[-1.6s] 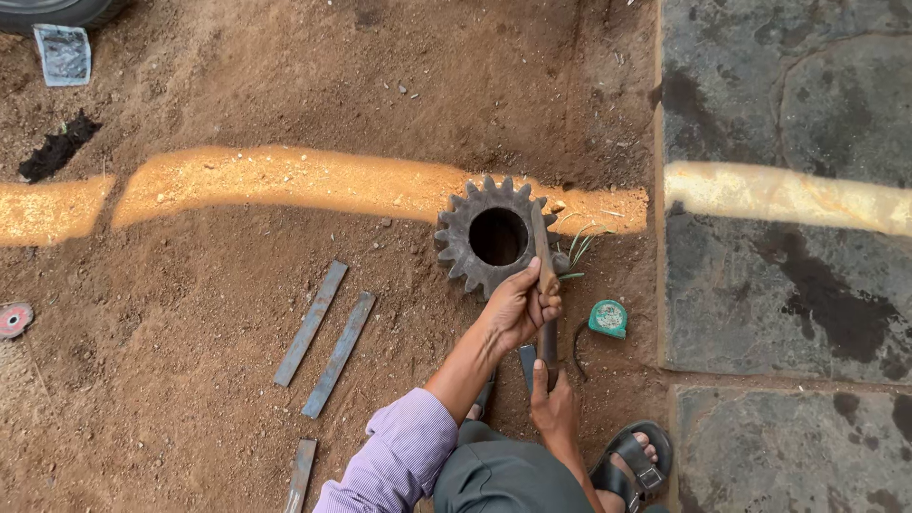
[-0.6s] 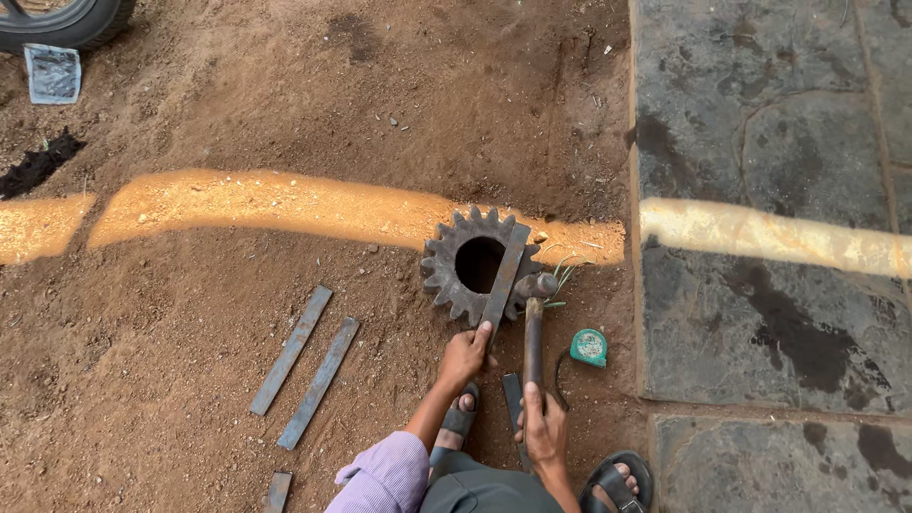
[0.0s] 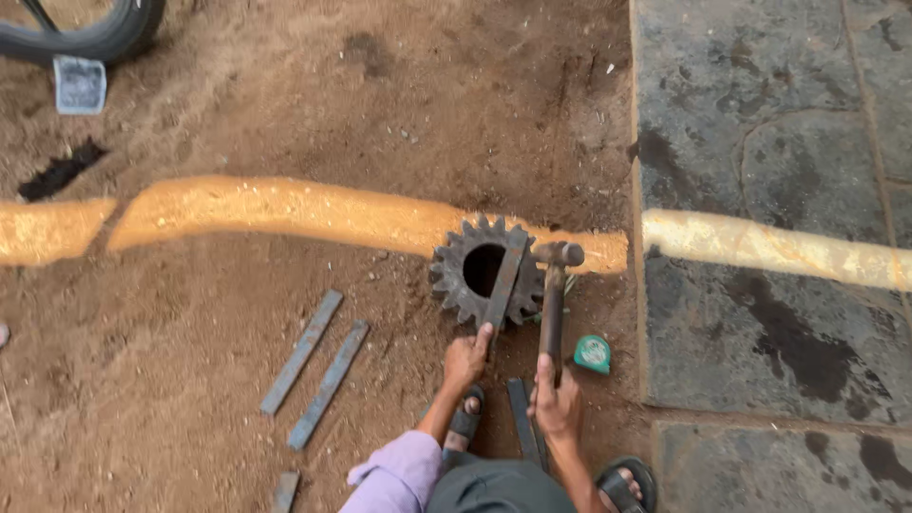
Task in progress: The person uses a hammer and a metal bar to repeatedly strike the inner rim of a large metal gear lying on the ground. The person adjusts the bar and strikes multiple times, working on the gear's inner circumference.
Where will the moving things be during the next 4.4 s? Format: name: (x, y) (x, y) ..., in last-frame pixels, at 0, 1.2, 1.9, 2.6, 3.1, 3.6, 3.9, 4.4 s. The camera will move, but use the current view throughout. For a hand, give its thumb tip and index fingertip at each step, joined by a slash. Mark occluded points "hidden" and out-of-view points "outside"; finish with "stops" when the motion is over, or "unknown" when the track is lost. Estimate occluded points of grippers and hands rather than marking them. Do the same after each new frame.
hammer with wooden handle: (553, 311) (538, 385) (541, 385) (614, 342) (587, 328) (549, 347) (557, 327) (562, 306)
flat steel bar: (503, 288) (540, 283) (537, 287) (516, 311) (499, 333) (494, 332) (498, 324) (494, 322)
left hand: (492, 324)/(484, 357) (531, 298)/(541, 318) (524, 312)/(543, 326) (495, 350)/(485, 373) (474, 376)/(464, 401) (469, 373)/(461, 392) (472, 360)/(462, 385) (466, 359)/(463, 378)
right hand: (544, 358)/(537, 382) (527, 390)/(526, 413) (537, 395)/(525, 421) (575, 377)/(566, 384) (553, 375)/(550, 389) (538, 390)/(544, 401) (542, 378)/(542, 399) (558, 365)/(550, 386)

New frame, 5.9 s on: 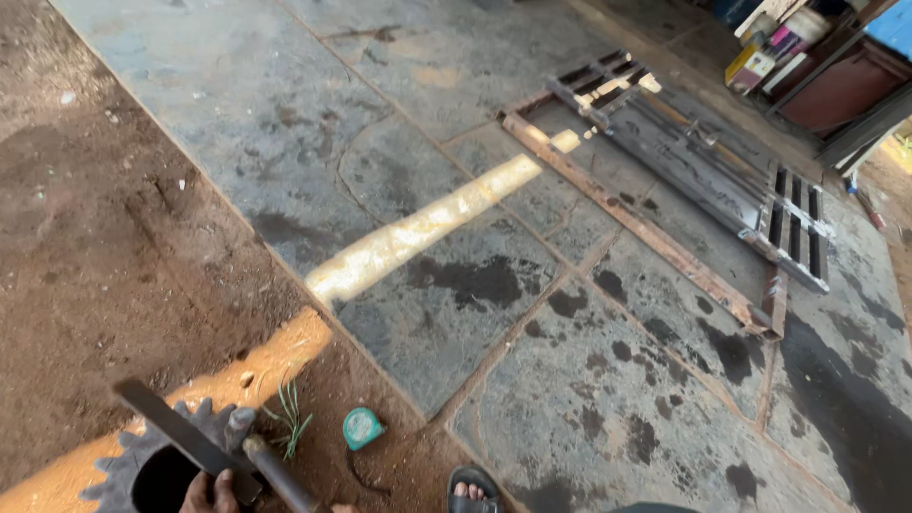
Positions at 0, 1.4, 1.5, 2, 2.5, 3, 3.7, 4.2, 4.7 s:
hammer with wooden handle: hidden (310, 444) (311, 445) (337, 400) (333, 374) (299, 432) (296, 381) (296, 401) (314, 391)
flat steel bar: (185, 439) (236, 453) (235, 455) (239, 468) (240, 459) (250, 465) (256, 455) (262, 453) (260, 477)
left hand: (227, 463)/(217, 478) (253, 506)/(283, 501) outside outside (253, 509)/outside outside (261, 503)/outside (261, 501)/outside outside

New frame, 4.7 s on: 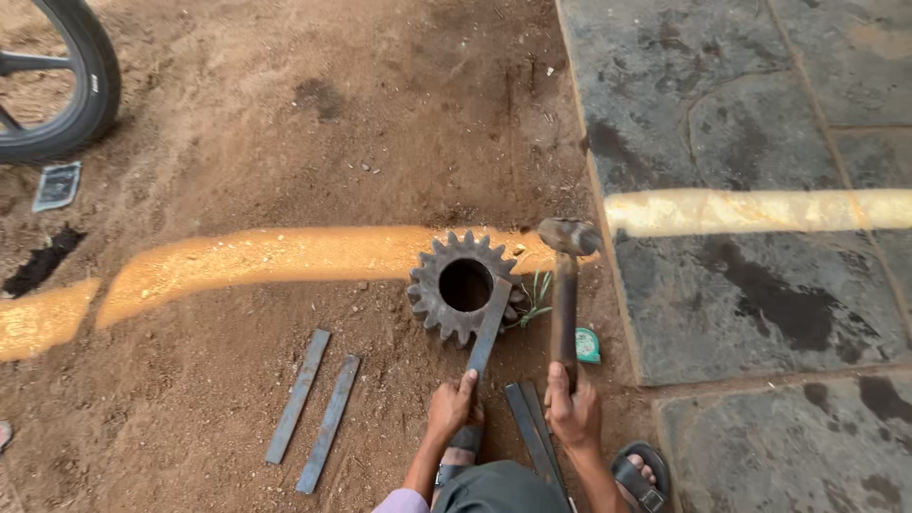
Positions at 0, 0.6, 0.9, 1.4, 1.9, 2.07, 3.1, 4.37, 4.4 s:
hammer with wooden handle: (566, 299) (527, 318) (525, 336) (536, 362) (533, 347) (535, 342) (636, 296) (532, 365) (532, 368)
flat steel bar: (487, 331) (477, 334) (485, 320) (504, 291) (493, 311) (488, 307) (490, 325) (504, 297) (505, 295)
left hand: (473, 368)/(471, 396) (462, 371)/(463, 407) (473, 346)/(484, 360) (498, 300)/(522, 312) (485, 339)/(500, 351) (486, 346)/(486, 368) (480, 363)/(480, 391) (498, 313)/(521, 327) (500, 311)/(522, 325)
right hand: (553, 372)/(548, 389) (533, 367)/(537, 385) (531, 383)/(536, 394) (533, 392)/(535, 398) (538, 391)/(537, 403) (538, 381)/(535, 401) (581, 356)/(568, 365) (524, 385)/(530, 413) (524, 386)/(530, 414)

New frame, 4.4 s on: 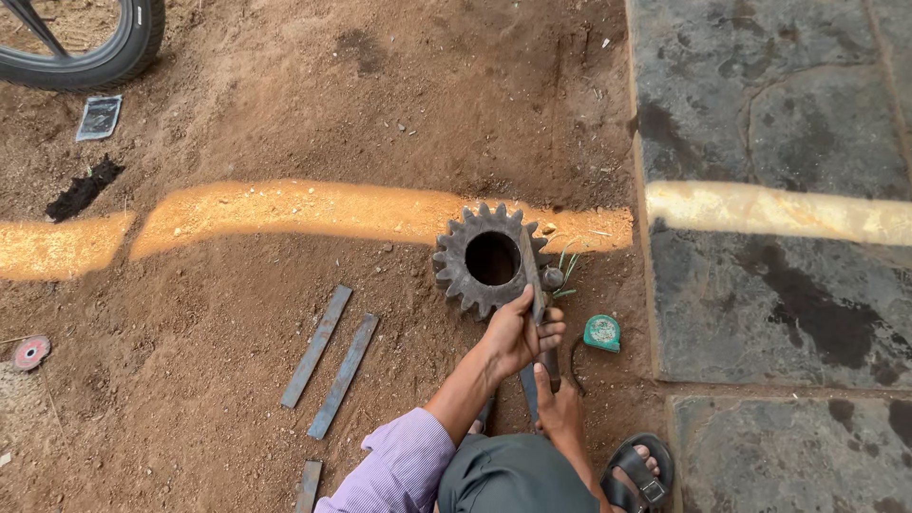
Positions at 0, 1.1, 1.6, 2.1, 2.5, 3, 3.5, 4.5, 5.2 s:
hammer with wooden handle: (549, 349) (554, 366) (556, 367) (551, 336) (808, 327) (606, 267) (551, 281) (531, 325) (527, 323)
flat steel bar: (532, 274) (530, 264) (532, 269) (506, 278) (514, 276) (508, 277) (501, 283) (522, 271) (492, 290)
left hand: (524, 289)/(546, 305) (516, 267)/(574, 286) (516, 274)/(576, 289) (488, 330)/(480, 335) (484, 333)/(484, 332) (484, 334)/(480, 334) (472, 340)/(468, 340) (478, 260)/(524, 302) (475, 319)/(486, 338)
right hand: (539, 366)/(540, 394) (542, 376)/(542, 407) (544, 378)/(543, 409) (543, 375)/(538, 398) (661, 367)/(640, 346) (591, 336)/(581, 351) (543, 330)/(559, 336) (523, 367)/(536, 379) (518, 367)/(523, 381)

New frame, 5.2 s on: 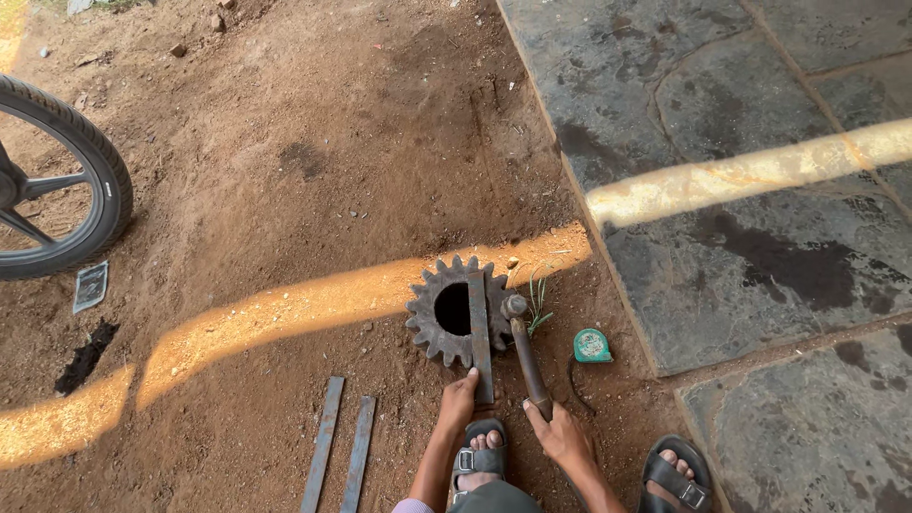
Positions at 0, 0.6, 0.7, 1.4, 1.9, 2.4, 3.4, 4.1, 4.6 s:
hammer with wooden handle: (526, 356) (538, 372) (539, 374) (546, 357) (701, 348) (575, 305) (550, 352) (546, 347) (542, 355)
flat steel bar: (480, 335) (451, 305) (448, 306) (470, 344) (483, 313) (482, 324) (498, 435) stops
flat steel bar: (358, 455) (358, 455) (358, 455) (358, 455) (358, 455) (358, 455) (358, 455) (356, 449) (389, 398)
left hand: (473, 368)/(491, 384) (490, 331)/(507, 332) (488, 332)/(505, 333) (499, 391)/(512, 405) (510, 358)/(515, 384) (498, 367)/(497, 384) (513, 437)/(507, 445) (371, 473)/(357, 475) (420, 426)/(414, 409)
right hand: (529, 404)/(541, 416) (533, 409)/(550, 423) (533, 410)/(549, 425) (546, 402)/(554, 414) (614, 397)/(601, 368) (569, 376)/(569, 393) (555, 399)/(559, 407) (551, 392)/(566, 417) (543, 397)/(556, 415)

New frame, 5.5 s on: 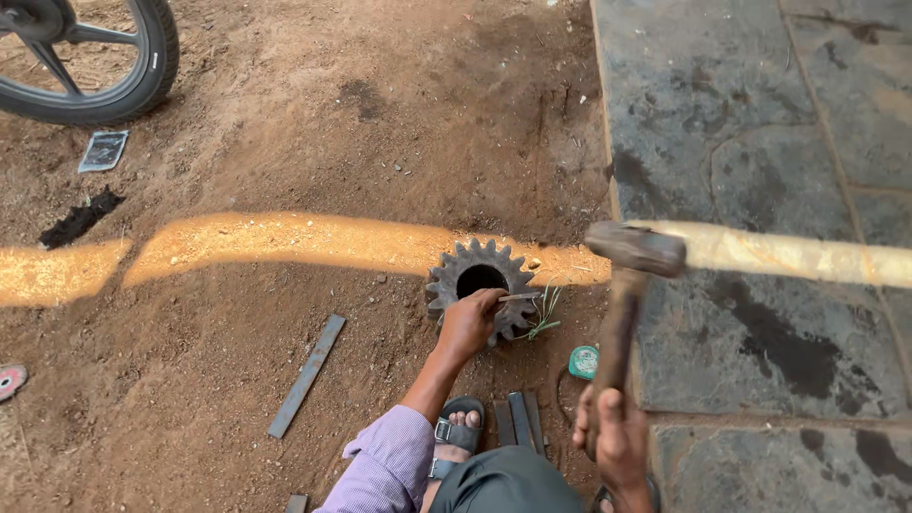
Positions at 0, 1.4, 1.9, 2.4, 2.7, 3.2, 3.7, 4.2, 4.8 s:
hammer with wooden handle: (621, 321) (630, 327) (507, 356) (513, 356) (514, 333) (510, 333) (494, 344) (531, 348) (536, 348)
flat steel bar: (513, 296) (484, 333) (468, 347) (468, 347) (470, 340) (310, 407) (336, 291) (471, 333) (485, 308)
left hand: (498, 304)/(505, 291) (481, 345)/(476, 351) (466, 356)/(463, 372) (471, 346)/(466, 366) (472, 337)/(463, 363) (332, 403)/(320, 409) (348, 269)/(350, 269) (470, 357)/(464, 379) (488, 319)/(494, 329)
right hand: (608, 397)/(583, 402) (626, 393)/(601, 416) (517, 387)/(518, 416) (521, 394)/(522, 417) (521, 383)/(524, 405) (519, 344)/(508, 384) (485, 364)/(477, 381) (516, 378)/(519, 393) (523, 366)/(531, 389)

